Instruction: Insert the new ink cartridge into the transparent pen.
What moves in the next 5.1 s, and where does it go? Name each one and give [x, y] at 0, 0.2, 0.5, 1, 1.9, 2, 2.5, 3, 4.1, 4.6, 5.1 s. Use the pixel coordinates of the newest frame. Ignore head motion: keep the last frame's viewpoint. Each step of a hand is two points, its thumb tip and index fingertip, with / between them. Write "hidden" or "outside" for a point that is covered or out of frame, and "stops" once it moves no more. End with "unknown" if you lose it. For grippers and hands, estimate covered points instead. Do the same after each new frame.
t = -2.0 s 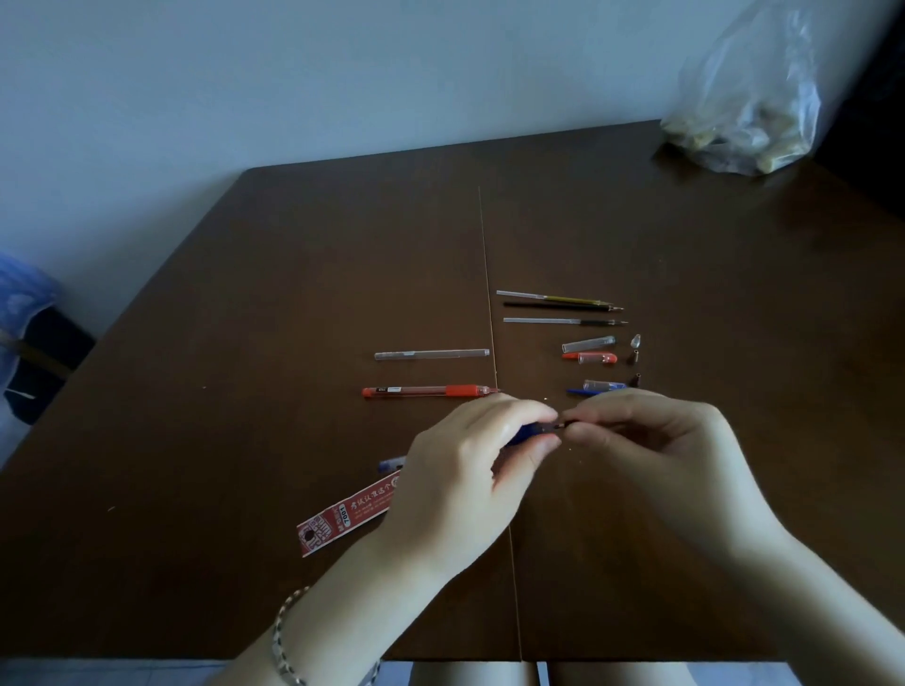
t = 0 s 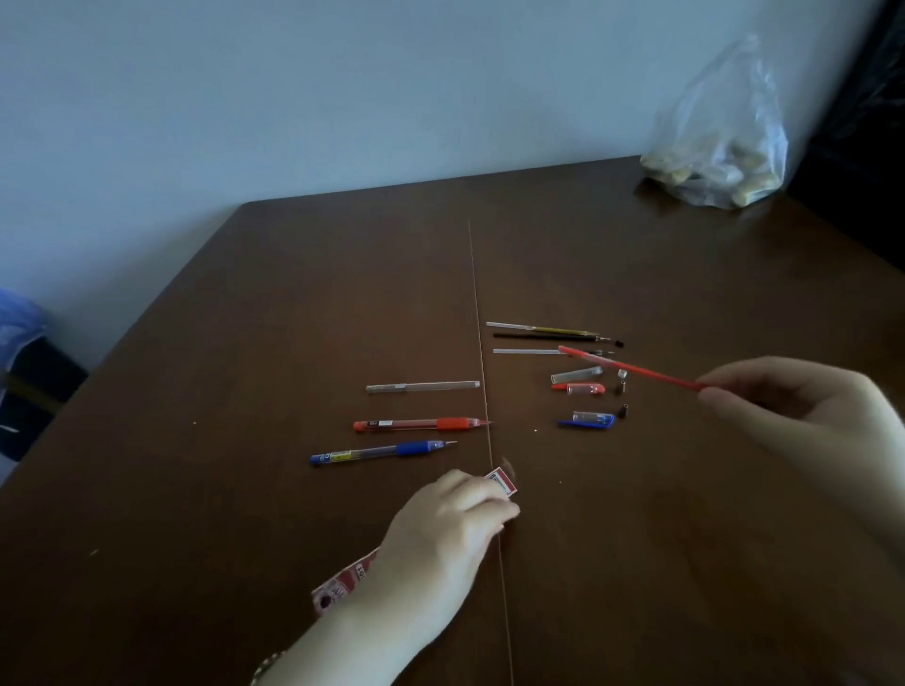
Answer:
transparent pen: [423, 386] [423, 386] [423, 386] [423, 386] [470, 426] [475, 437] [476, 437] [470, 438] [502, 472] [499, 469] [496, 466]
red ink refill: hidden hidden hidden [623, 408] [622, 387] [627, 383] [629, 390] [630, 391] [556, 456] [532, 449] [523, 436]
small black refill tip protector: hidden hidden hidden [707, 392] [715, 365] [728, 364] [728, 371] [734, 376] [634, 442] [575, 436] [602, 394]

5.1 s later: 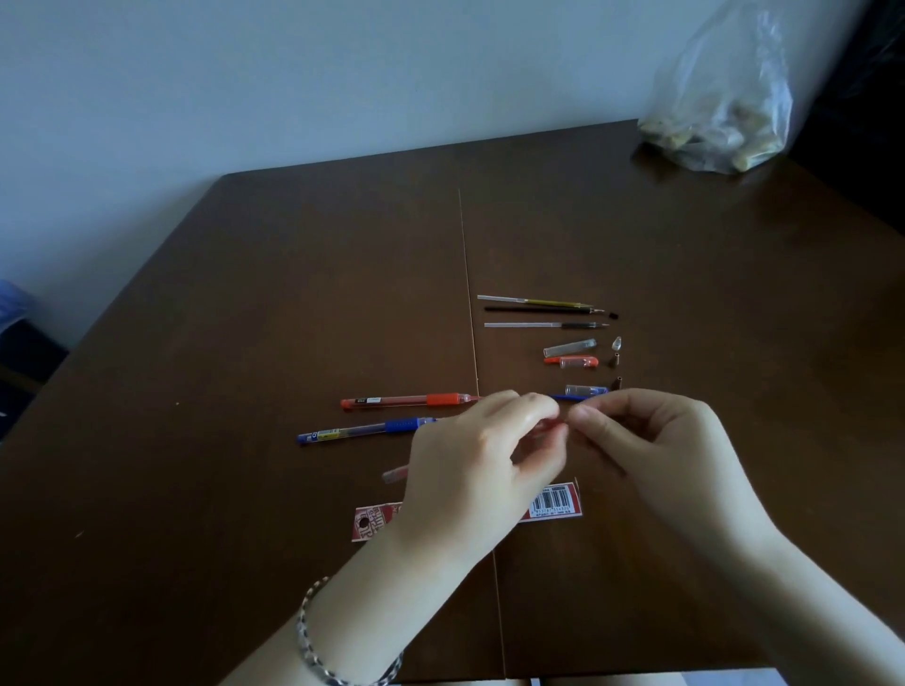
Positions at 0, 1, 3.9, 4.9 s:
transparent pen: [488, 441] [441, 416] [504, 453] [508, 451]
red ink refill: [513, 411] [497, 390] hidden hidden
clear pen nose cone: [617, 344] [617, 344] [568, 424] [582, 427]
small black refill tip protector: [595, 367] [628, 319] stops
left hand: [569, 426]/[563, 415] [499, 391]/[511, 366] unknown
right hand: [574, 412]/[564, 419] [634, 316]/[623, 305] [577, 426]/[558, 435] [596, 426]/[570, 431]

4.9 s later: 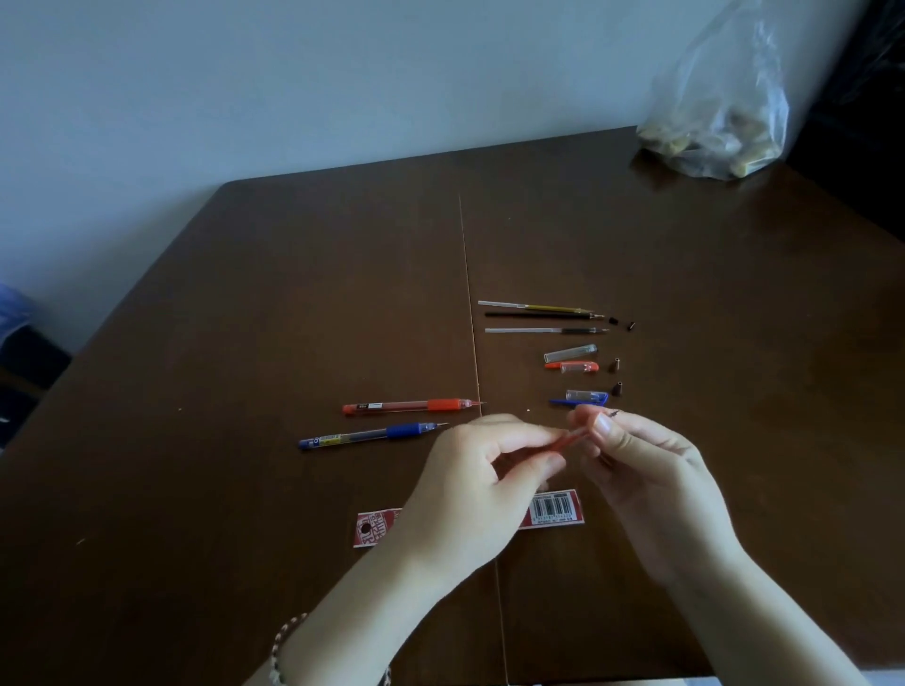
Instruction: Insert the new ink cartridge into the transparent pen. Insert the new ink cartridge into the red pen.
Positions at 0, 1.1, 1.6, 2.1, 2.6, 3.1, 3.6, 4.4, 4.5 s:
red pen: [410, 406] [410, 406] [410, 406] [410, 406] [410, 406] [410, 406] [444, 364] [535, 403] [535, 410]
transparent pen: [509, 455] [429, 420] [457, 434] [465, 447] [419, 360] [415, 365] [404, 369] stops
clear pen cap: [570, 352] [569, 350] [586, 382] [528, 425] [471, 357] [450, 364] stops
clear pen nose cone: [583, 431] [493, 388] [528, 400] hidden hidden hidden hidden hidden hidden
metal pen nose cone: [615, 366] [615, 366] [615, 366] [615, 366] [615, 366] [616, 365] [636, 342] [593, 384] [594, 388]
left hand: [563, 454]/[578, 437] [465, 410]/[470, 382] [493, 429]/[496, 413] [515, 444]/[516, 423] [441, 358]/[443, 351] [438, 379]/[441, 366] [453, 369]/[454, 350] [551, 420]/[561, 404] [555, 421]/[564, 404]
right hand: [596, 431]/[571, 435] [580, 347]/[563, 343] [609, 385]/[585, 366] [568, 424]/[536, 413] [588, 431]/[568, 373] [619, 363]/[614, 339] [632, 350]/[630, 334] [596, 387]/[578, 382] [599, 385]/[576, 396]

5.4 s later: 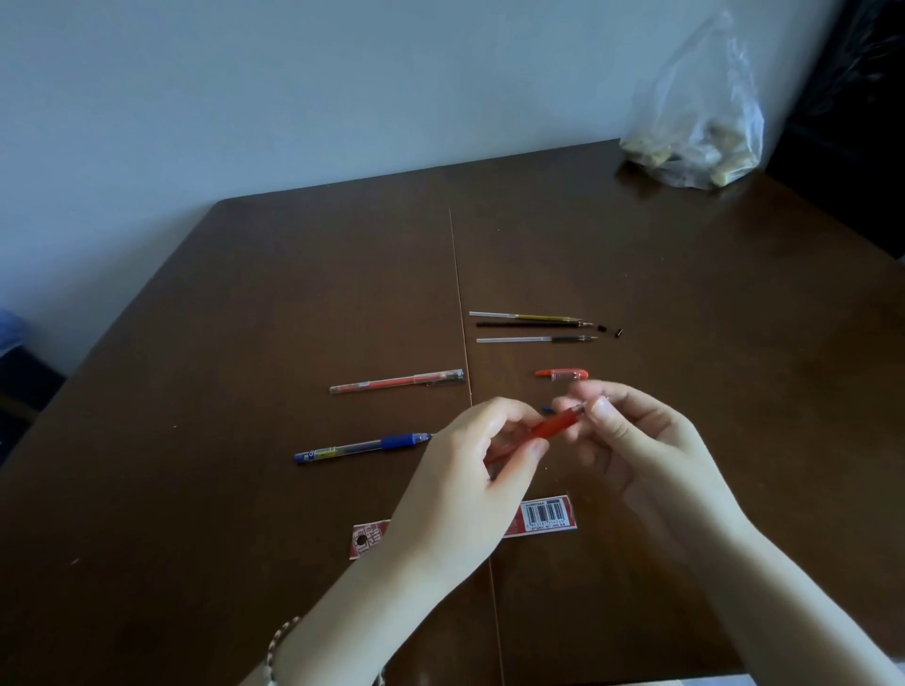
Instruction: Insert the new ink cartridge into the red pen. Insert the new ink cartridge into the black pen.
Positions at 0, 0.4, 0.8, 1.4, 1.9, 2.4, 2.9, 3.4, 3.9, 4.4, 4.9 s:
blue pen: [363, 447] [363, 447] [363, 447] [363, 447] [363, 447] [363, 447] [363, 447] [363, 447] [363, 447] [363, 447] [398, 444]
red pen: [523, 437] [529, 442] [530, 436] [536, 442] [550, 417] [424, 419] [458, 435] [486, 457] [474, 433] [394, 399] [379, 406]
red pen cap: [563, 373] [563, 373] [563, 373] [563, 373] [563, 373] [559, 374] [568, 403] [549, 444] [545, 425] [427, 392] [427, 393]
metal pen nose cone: [588, 406] [592, 412] [597, 403] [600, 406] [599, 395] [484, 385] [524, 411] hidden hidden hidden hidden
left hand: [554, 440]/[561, 422] [558, 444]/[562, 423] [557, 440]/[561, 425] [558, 442]/[574, 419] [542, 431]/[545, 398] [450, 411]/[452, 385] [482, 434]/[489, 401] [507, 457]/[519, 416] [485, 433]/[505, 417] [400, 399]/[401, 370] [410, 437]/[409, 411]
right hand: [593, 408]/[564, 404] [606, 418]/[573, 420] [602, 420]/[569, 409] [608, 414]/[564, 396] [580, 395]/[558, 399] [560, 371]/[555, 352] [577, 390]/[562, 399] [553, 425]/[535, 436] [567, 442]/[530, 409] [624, 407]/[610, 386] [611, 390]/[602, 378]

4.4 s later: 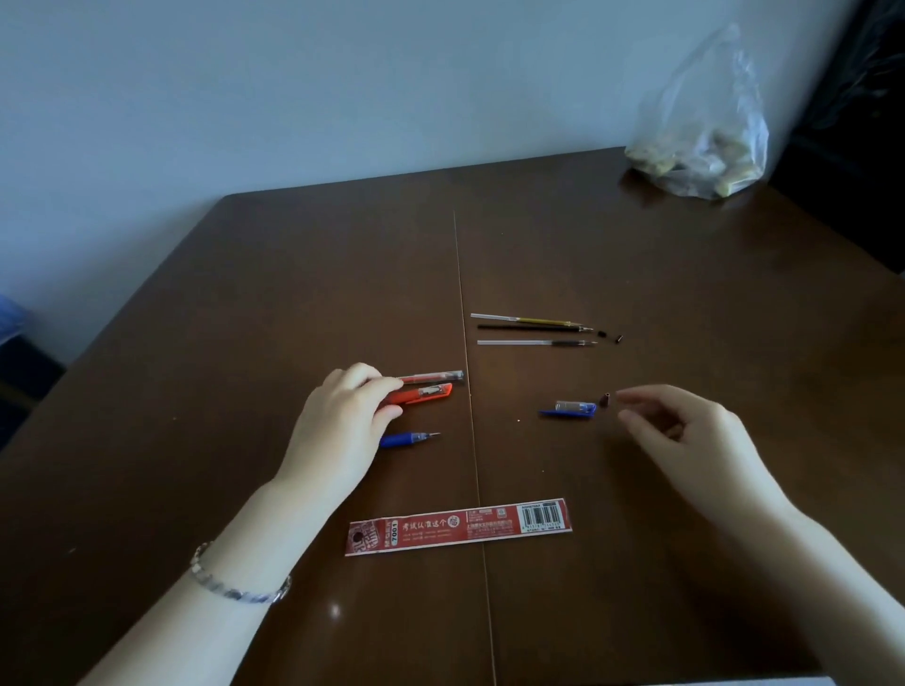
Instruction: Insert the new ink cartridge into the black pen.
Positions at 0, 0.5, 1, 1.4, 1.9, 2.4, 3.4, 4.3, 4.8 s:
blue pen: [393, 441] [399, 443] [508, 443] [523, 456] [524, 469] [524, 468] [523, 465] [432, 452] [449, 447]
blue pen cap: [570, 410] [570, 410] [570, 410] [570, 410] [570, 410] [570, 410] [570, 410] [560, 406] [538, 453]
metal pen nose cone: [604, 402] [608, 397] [595, 386] [571, 414] [580, 431] [584, 431] [588, 419] [485, 416] hidden
left hand: [399, 399]/[401, 369] [408, 436]/[409, 410] [527, 446]/[541, 436] [549, 463]/[561, 442] [566, 463]/[577, 452] [571, 460]/[577, 442] [555, 454]/[565, 432] [462, 442]/[467, 414] unknown
right hand: [622, 412]/[609, 391] [610, 396]/[601, 383] [611, 397]/[576, 377] [586, 427]/[547, 410] [584, 432]/[549, 434] [591, 437]/[552, 435] [579, 431]/[548, 417] [573, 405]/[559, 392] [564, 440]/[528, 428]

